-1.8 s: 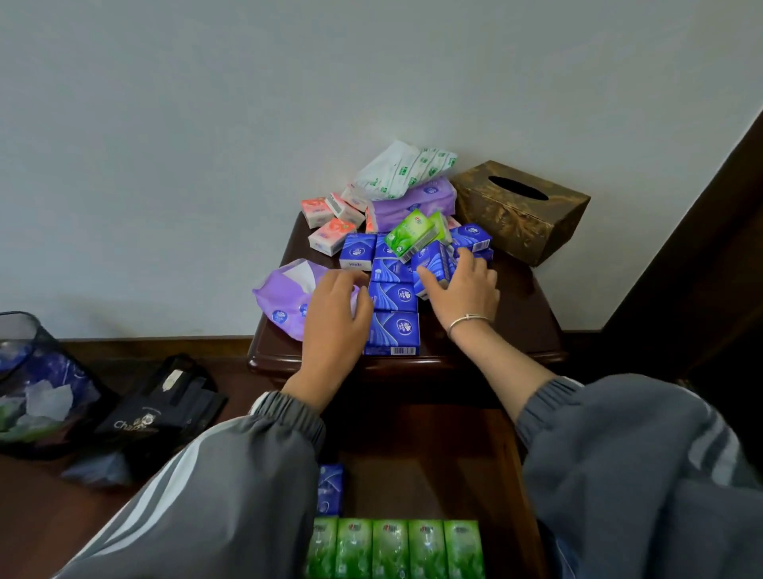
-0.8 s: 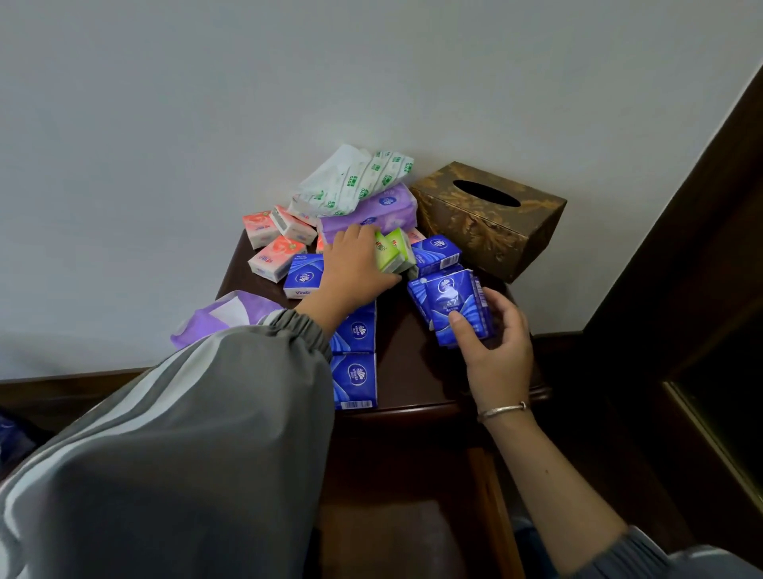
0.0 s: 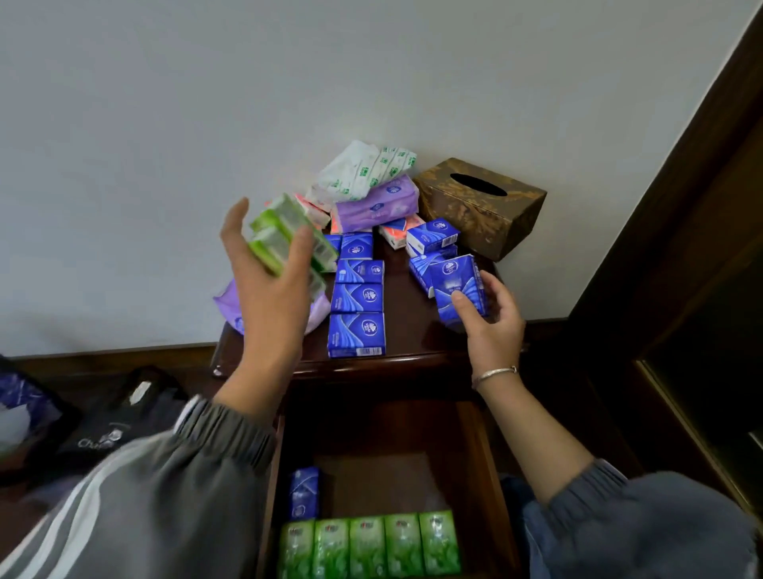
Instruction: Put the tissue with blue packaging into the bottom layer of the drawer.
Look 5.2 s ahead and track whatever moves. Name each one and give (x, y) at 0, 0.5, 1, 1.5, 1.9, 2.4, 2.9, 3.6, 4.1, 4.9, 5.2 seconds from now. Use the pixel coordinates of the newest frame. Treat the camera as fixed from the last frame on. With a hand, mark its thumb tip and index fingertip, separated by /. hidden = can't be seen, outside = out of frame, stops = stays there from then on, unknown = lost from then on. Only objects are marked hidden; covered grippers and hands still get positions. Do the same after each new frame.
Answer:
green pocket tissue packs: (290, 240) (229, 475) (222, 459) (228, 458) (257, 467) (332, 506) (452, 485) (454, 531) (465, 526) (472, 537) (471, 539)
blue pocket tissue packs: (457, 289) (380, 496) (334, 474) (336, 490) stops
left hand: (304, 230)/(256, 199) (239, 458)/(219, 450) (233, 445)/(211, 438) (239, 442)/(222, 436) (270, 451)/(255, 446) (322, 463)/(356, 472) (331, 494)/(319, 465) (298, 513)/(274, 489) (298, 518)/(278, 494) (289, 532)/(267, 505) (292, 533)/(268, 503)
right hand: (456, 289)/(477, 269) (381, 496)/(384, 482) (331, 471)/(342, 467) (338, 492)/(339, 480) (315, 460)/(315, 439) (328, 526)/(340, 474) (456, 499)/(454, 484) (470, 519)/(477, 484) (480, 491)/(464, 464) (463, 544)/(457, 512) (465, 551)/(451, 502)

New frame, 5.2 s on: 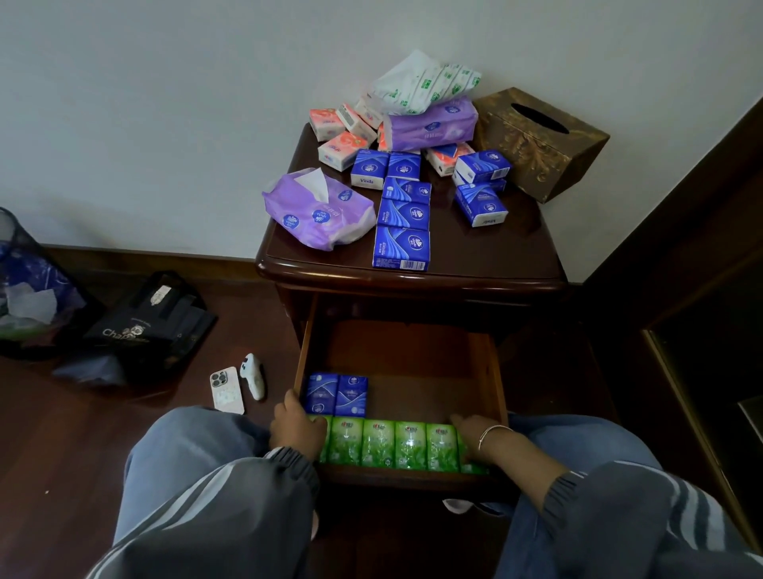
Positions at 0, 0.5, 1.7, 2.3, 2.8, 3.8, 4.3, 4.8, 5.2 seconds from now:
pair of blue pocket tissue packs: (403, 234) (403, 234) (424, 263) (326, 298) (336, 351) (289, 356) (301, 353) stops
blue pocket tissue pack: (480, 204) (480, 204) (488, 214) (438, 179) (422, 186) (401, 385) (425, 377) (417, 385) (405, 388)
blue pocket tissue pack: (407, 191) (407, 191) (407, 191) (407, 191) (402, 194) (392, 399) (395, 397) (395, 397) (394, 404)
left hand: (316, 421)/(294, 396) (289, 316)/(288, 301) (434, 299)/(426, 218) (350, 326)/(313, 252) (357, 379)/(323, 308) (319, 367)/(263, 331) (328, 362)/(280, 328) stops
right hand: (465, 460)/(456, 421) (499, 294)/(499, 265) (474, 245)/(496, 225) (439, 200)/(454, 163) (409, 216)/(424, 172) (409, 400)/(399, 372) (410, 381)/(436, 377) (422, 407)/(413, 372) (405, 389)/(417, 363)

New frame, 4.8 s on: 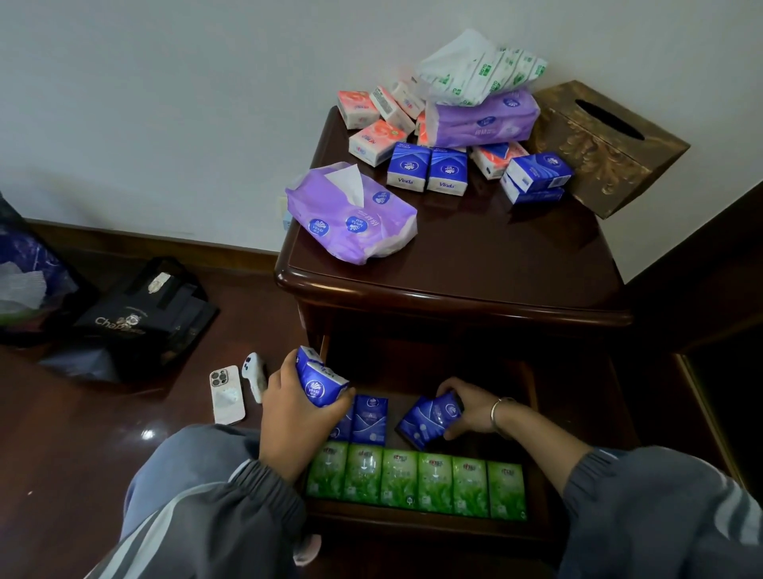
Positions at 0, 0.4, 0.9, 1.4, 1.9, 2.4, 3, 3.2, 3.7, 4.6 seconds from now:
pair of blue pocket tissue packs: (318, 377) (320, 378) (322, 378) (341, 393) (416, 445) (440, 441) (458, 423) (442, 419) stops
blue pocket tissue pack: (442, 412) (427, 412) (404, 421) stops
left hand: (351, 391)/(300, 347) (352, 391)/(300, 346) (352, 392)/(297, 347) (373, 412)/(320, 358) (447, 457)/(397, 394) (453, 440)/(417, 392) (325, 417)/(285, 399) (341, 424)/(315, 417) (341, 413)/(318, 414) (307, 241)/(308, 238)
right hand: (448, 440)/(438, 396) (428, 415)/(440, 383) (400, 426)/(408, 392) (403, 386)/(402, 390) (428, 432)/(413, 415) (454, 401)/(435, 408) (456, 416)/(459, 394) (441, 411)/(444, 390) (435, 404)/(432, 403) (593, 257)/(589, 237)

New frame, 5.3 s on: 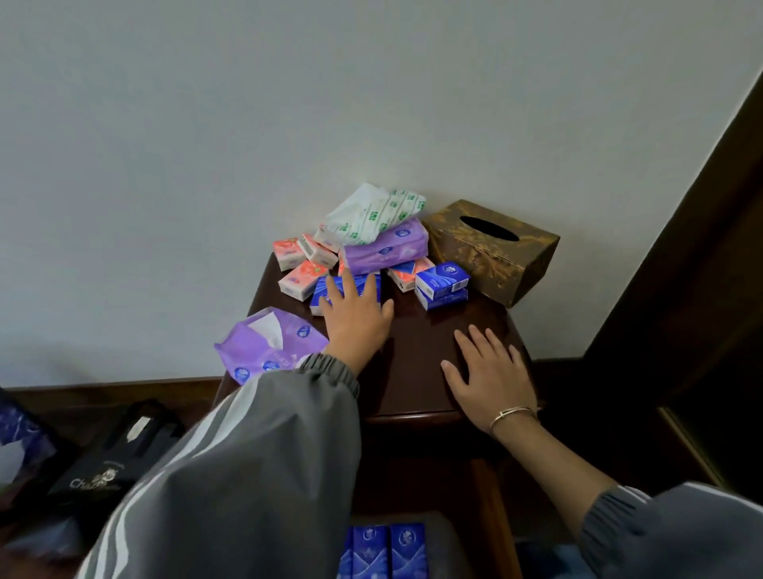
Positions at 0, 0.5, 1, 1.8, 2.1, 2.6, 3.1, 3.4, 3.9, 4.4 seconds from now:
blue pocket tissue pack: (327, 294) (351, 334) (351, 339) (355, 341) (363, 339) (376, 344) (368, 369) (364, 400) (306, 537) (309, 522)
blue pocket tissue pack: (365, 288) (393, 331) (393, 343) (398, 347) (400, 349) (408, 354) (401, 387) (376, 400) (315, 528) (317, 514)
pair of blue pocket tissue packs: (441, 285) (441, 285) (427, 285) (468, 350) (468, 357) (506, 368) (505, 504) (472, 524) (443, 553) (449, 543)
left hand: (388, 301)/(368, 277) (412, 351)/(389, 340) (402, 360)/(386, 353) (411, 362)/(384, 330) (413, 365)/(383, 339) (425, 376)/(390, 332) (415, 412)/(384, 358) (385, 429)/(373, 376) (320, 561)/(323, 515) (321, 542)/(324, 505)
right hand: (446, 359)/(459, 329) (455, 354)/(461, 338) (412, 299)/(422, 262) (496, 352)/(444, 315) (478, 379)/(453, 334) (494, 401)/(501, 348) (505, 545)/(494, 474) (487, 547)/(459, 488) (437, 534)/(427, 526) (458, 533)/(454, 493)

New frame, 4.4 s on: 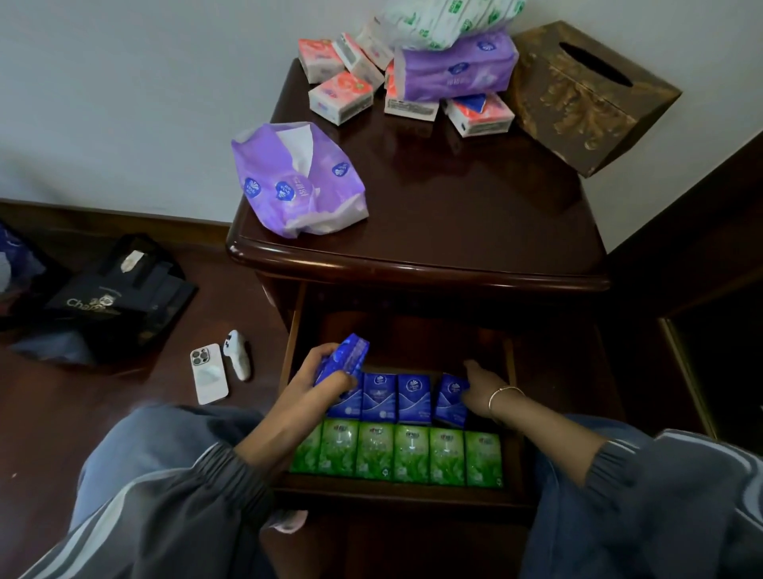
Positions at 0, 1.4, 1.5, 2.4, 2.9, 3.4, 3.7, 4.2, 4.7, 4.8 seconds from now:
blue pocket tissue pack: (337, 363) (370, 406) (353, 409) (352, 385) (376, 397) (480, 391) (483, 399) (481, 406) (462, 390) (466, 393)
blue pocket tissue pack: (352, 356) (478, 394) (511, 377) (472, 404) (486, 414) stops
left hand: (356, 380)/(355, 349) (381, 395)/(380, 361) (363, 396)/(357, 364) (366, 383)/(350, 362) (379, 392)/(376, 369) (500, 392)/(474, 360) (473, 402)/(477, 368) (485, 416)/(479, 376) (443, 374)/(435, 357) (446, 378)/(440, 368)
right hand: (465, 393)/(464, 361) (478, 373)/(482, 374) (503, 349)/(499, 348) (473, 409)/(464, 378) (508, 367)/(500, 345) (509, 390)/(505, 393) (508, 389)/(512, 391) (506, 392)/(507, 393) (504, 392)/(504, 388) (504, 392)/(503, 386)

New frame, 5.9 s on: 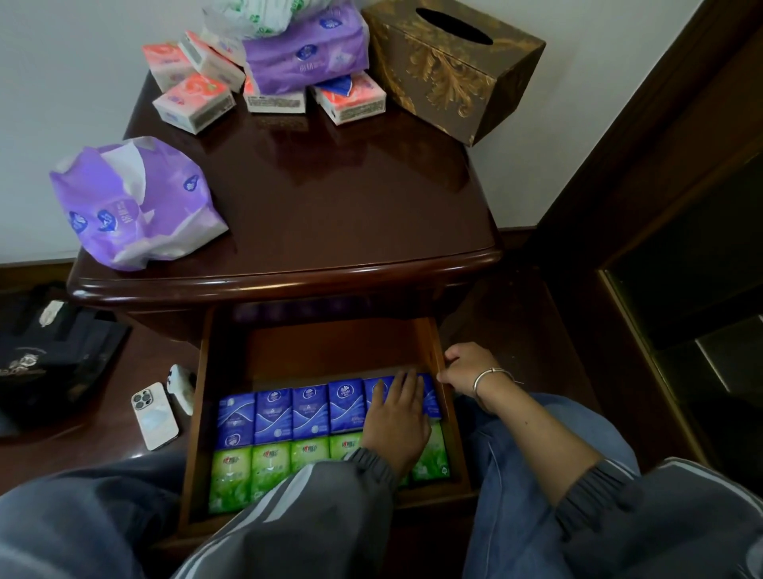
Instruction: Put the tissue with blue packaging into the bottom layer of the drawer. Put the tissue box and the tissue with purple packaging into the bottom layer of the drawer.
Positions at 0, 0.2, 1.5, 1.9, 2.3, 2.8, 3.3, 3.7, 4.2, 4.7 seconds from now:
opened purple tissue pack: (136, 204) (136, 204) (136, 204) (136, 204) (136, 204) (139, 194) (181, 189) (178, 181) (177, 182) (103, 203)
brown and gold tissue box: (454, 66) (454, 66) (454, 66) (454, 66) (454, 66) (454, 66) (454, 66) (454, 66) (465, 78) (478, 167)
left hand: (429, 409)/(420, 370) (420, 396)/(417, 359) (416, 394)/(415, 364) (419, 400)/(413, 364) (340, 370)/(356, 352) (186, 229)/(171, 176) (205, 227)/(213, 191) (211, 227)/(207, 191) (208, 225)/(201, 188) (127, 247)/(127, 220)
right hand: (438, 376)/(441, 368) (440, 377)/(438, 375) (439, 375)/(441, 372) (441, 375)/(441, 374) (428, 371)/(436, 341) (365, 217)/(382, 167) (365, 212)/(376, 179) (427, 91)/(449, 53) (424, 82)/(464, 52) (487, 235)/(506, 142)

